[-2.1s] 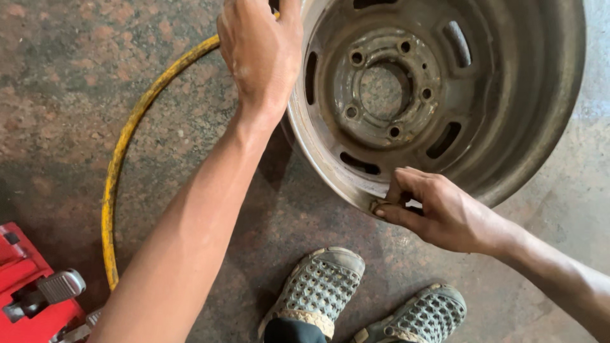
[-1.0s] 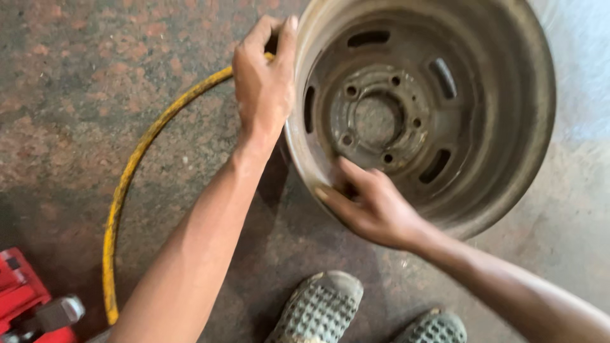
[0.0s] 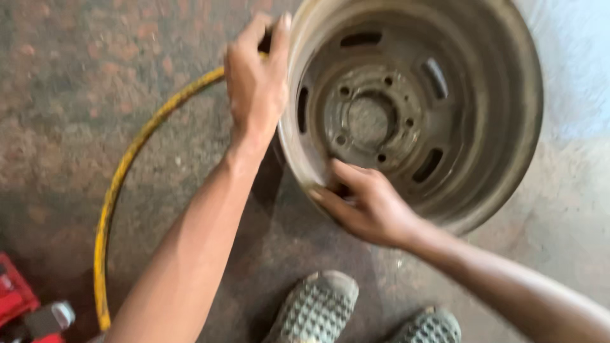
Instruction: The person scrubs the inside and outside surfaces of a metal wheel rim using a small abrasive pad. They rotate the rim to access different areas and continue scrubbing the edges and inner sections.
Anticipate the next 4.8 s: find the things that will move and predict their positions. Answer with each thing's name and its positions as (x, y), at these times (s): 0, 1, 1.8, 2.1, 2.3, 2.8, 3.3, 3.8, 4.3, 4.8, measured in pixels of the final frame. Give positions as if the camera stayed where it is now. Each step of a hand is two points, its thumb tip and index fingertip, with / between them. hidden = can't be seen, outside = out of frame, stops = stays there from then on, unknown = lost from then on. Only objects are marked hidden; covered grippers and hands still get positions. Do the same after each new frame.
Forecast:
metal wheel rim: (398, 105) (403, 93) (415, 83) (416, 88) (411, 95) (405, 95) (405, 93) (405, 91) stops
small brown abrasive pad: (319, 190) (321, 172) (353, 184) (310, 127) (353, 194) (363, 206) (372, 206) (368, 207) (360, 206) (368, 207)
left hand: (286, 16)/(289, 32) (285, 58)/(279, 32) (285, 35)/(289, 21) (283, 43)/(288, 25) (283, 43)/(284, 26) (278, 46)/(284, 31) (279, 46)/(289, 30) (276, 43)/(286, 26) (271, 42)/(281, 25) (271, 34)/(281, 17)
right hand: (321, 195)/(335, 192) (311, 181)/(329, 179) (340, 181)/(356, 182) (305, 146)/(322, 148) (341, 200)/(357, 198) (347, 209)/(367, 208) (351, 216)/(361, 205) (352, 213)/(358, 205) (345, 207)/(362, 204) (351, 210)/(366, 205)

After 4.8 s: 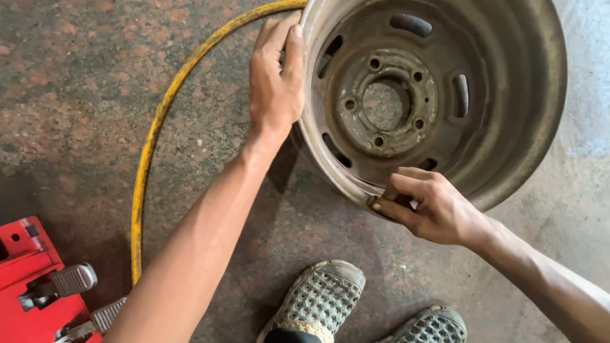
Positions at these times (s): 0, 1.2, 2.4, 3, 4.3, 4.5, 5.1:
metal wheel rim: (417, 88) (430, 99) (432, 111) (435, 100) (432, 106) (437, 98) (424, 108)
small brown abrasive pad: (379, 199) (421, 219) (359, 188) (360, 186) (332, 145) (372, 189) (380, 208)
left hand: (297, 32)/(307, 17) (317, 27)/outside (319, 47)/(318, 11) (314, 41)/(314, 8) (309, 45)/(320, 13) (306, 42)/(320, 9) (303, 44)/(317, 9)
right hand: (363, 202)/(378, 198) (423, 226)/(432, 223) (362, 203)/(375, 198) (359, 200)/(375, 195) (328, 159)/(347, 166) (355, 202)/(374, 203) (361, 213)/(377, 207)

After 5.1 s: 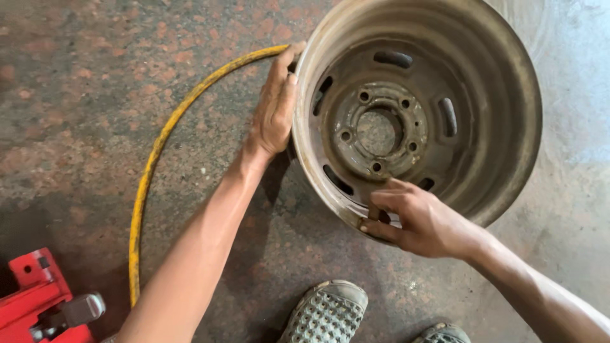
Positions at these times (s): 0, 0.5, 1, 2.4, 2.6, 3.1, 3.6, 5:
metal wheel rim: (405, 122) (403, 119) (401, 117) (410, 112) (409, 116) (416, 112) stops
small brown abrasive pad: (372, 216) (384, 222) (389, 217) (407, 221) (350, 200) (355, 195) (378, 199) (381, 200)
left hand: (290, 73)/(301, 42) (285, 78)/(296, 43) (282, 70)/(290, 37) (296, 71)/(297, 42) (298, 72)/(300, 43) (298, 73)/(300, 45) (300, 96)/(294, 60) (322, 196)/(317, 136)
right hand: (354, 222)/(369, 216) (362, 230)/(378, 222) (366, 226)/(386, 221) (397, 228)/(396, 217) (357, 213)/(360, 208) (358, 209)/(362, 209) (369, 214)/(374, 209) (378, 219)/(383, 212)

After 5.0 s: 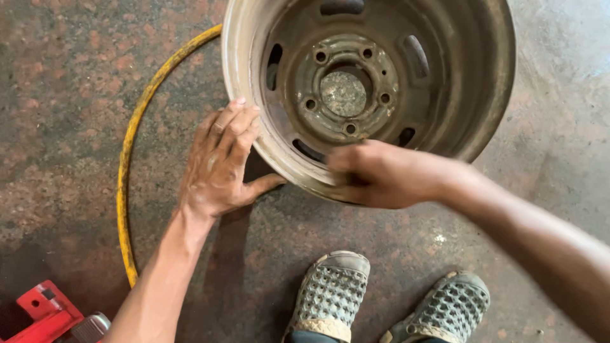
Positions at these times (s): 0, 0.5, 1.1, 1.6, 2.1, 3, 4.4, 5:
metal wheel rim: (360, 74) (362, 75) (349, 75) (347, 78) (346, 80) (347, 72) (380, 65) (376, 70)
small brown abrasive pad: (343, 181) (369, 188) (364, 183) (361, 186) (350, 186) (390, 176) (369, 168) (339, 171)
left hand: (285, 187)/(259, 128) (287, 183)/(256, 127) (286, 178)/(244, 128) (284, 181)/(243, 129) (282, 183)/(242, 131) (287, 177)/(248, 122) (309, 169)/(284, 125) (297, 170)/(275, 122)
right hand: (342, 201)/(348, 193) (355, 201)/(361, 193) (348, 199)/(356, 193) (333, 204)/(341, 198) (347, 202)/(359, 195) (378, 195)/(372, 189) (365, 186)/(375, 180) (343, 185)/(358, 185)

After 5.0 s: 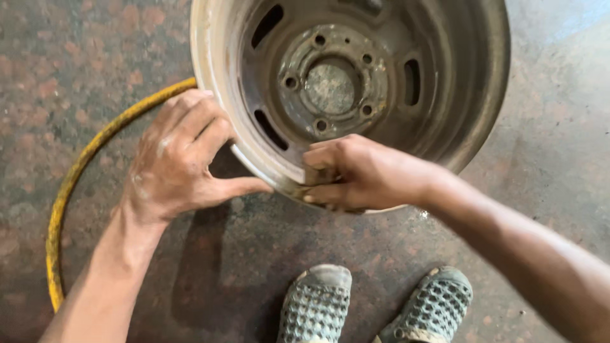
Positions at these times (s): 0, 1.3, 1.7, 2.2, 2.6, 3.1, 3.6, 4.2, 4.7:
metal wheel rim: (345, 67) (340, 74) (336, 80) (335, 77) (333, 86) (330, 81) (339, 82) (345, 74) (346, 68)
small brown abrasive pad: (313, 183) (277, 162) (297, 177) (275, 165) (298, 183) (272, 166) (272, 163) (352, 196) (355, 191)
left hand: (265, 186)/(233, 133) (266, 189)/(233, 128) (244, 177)/(215, 104) (245, 182)/(217, 107) (248, 182)/(217, 107) (251, 180)/(222, 111) (250, 177)/(223, 107) (272, 188)/(238, 121) (259, 169)/(234, 108)
right hand: (318, 199)/(334, 197) (274, 180)/(291, 177) (291, 197)/(311, 192) (275, 183)/(290, 179) (296, 194)/(306, 188) (269, 176)/(282, 175) (273, 171)/(282, 169) (334, 205)/(353, 198) (333, 200)/(351, 192)

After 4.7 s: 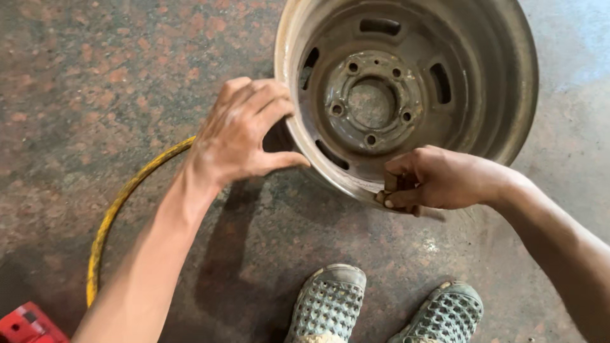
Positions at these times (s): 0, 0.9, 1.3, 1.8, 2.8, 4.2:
small brown abrasive pad: (393, 195) (364, 194) (347, 183) (347, 188) (356, 185) (333, 166)
left hand: (305, 169)/(292, 112) (302, 168)/(284, 97) (304, 168)/(283, 100) (300, 172)/(280, 86) (317, 177)/(289, 108) (299, 159)/(289, 59)
right hand: (371, 202)/(388, 197) (341, 190)/(362, 189) (325, 177)/(347, 182) (328, 183)/(341, 184) (335, 187)/(355, 190) (318, 161)/(331, 169)

